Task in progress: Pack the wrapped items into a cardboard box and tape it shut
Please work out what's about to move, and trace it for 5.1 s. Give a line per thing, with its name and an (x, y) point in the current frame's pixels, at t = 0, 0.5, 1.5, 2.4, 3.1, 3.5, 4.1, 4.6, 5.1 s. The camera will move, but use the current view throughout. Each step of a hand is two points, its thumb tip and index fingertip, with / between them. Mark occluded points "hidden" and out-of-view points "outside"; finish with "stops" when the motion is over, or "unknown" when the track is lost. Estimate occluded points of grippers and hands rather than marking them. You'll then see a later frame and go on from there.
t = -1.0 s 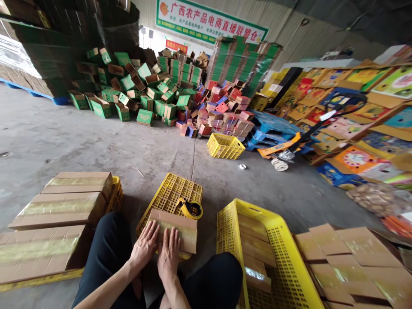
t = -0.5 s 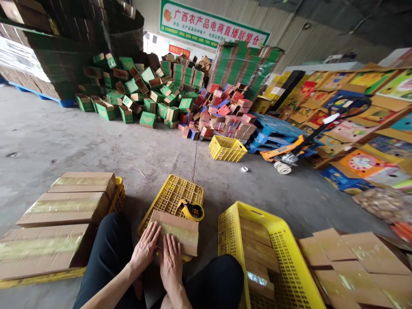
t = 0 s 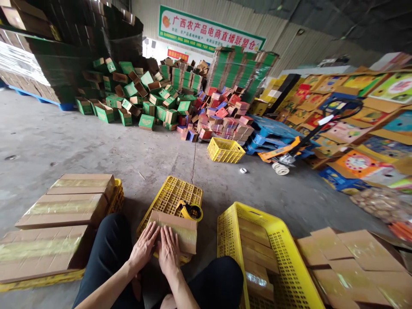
left hand: (150, 244)/(159, 227) (156, 247)/(153, 226) (158, 252)/(164, 229) (159, 250)/(159, 230) (164, 237)/(165, 223) (157, 244)/(151, 222) (152, 243)/(154, 226) (157, 244)/(152, 222) (160, 249)/(164, 229)
right hand: (159, 241)/(161, 227) (177, 248)/(185, 234) (175, 249)/(175, 240) (170, 254)/(174, 235) (164, 255)/(175, 234) (164, 250)/(174, 234) (144, 232)/(150, 222) (182, 239)/(188, 227) (171, 249)/(181, 229)

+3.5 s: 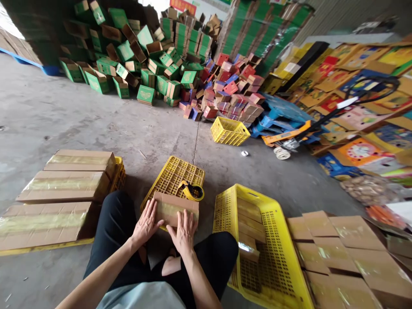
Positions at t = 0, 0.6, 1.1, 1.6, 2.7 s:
left hand: (163, 220)/(156, 201) (158, 219)/(160, 205) (162, 219)/(158, 200) (165, 224)/(169, 207) (154, 220)/(149, 205)
right hand: (169, 225)/(179, 212) (150, 210)/(155, 200) (186, 217)/(192, 206) (176, 224)/(185, 208) (183, 219)/(183, 211)

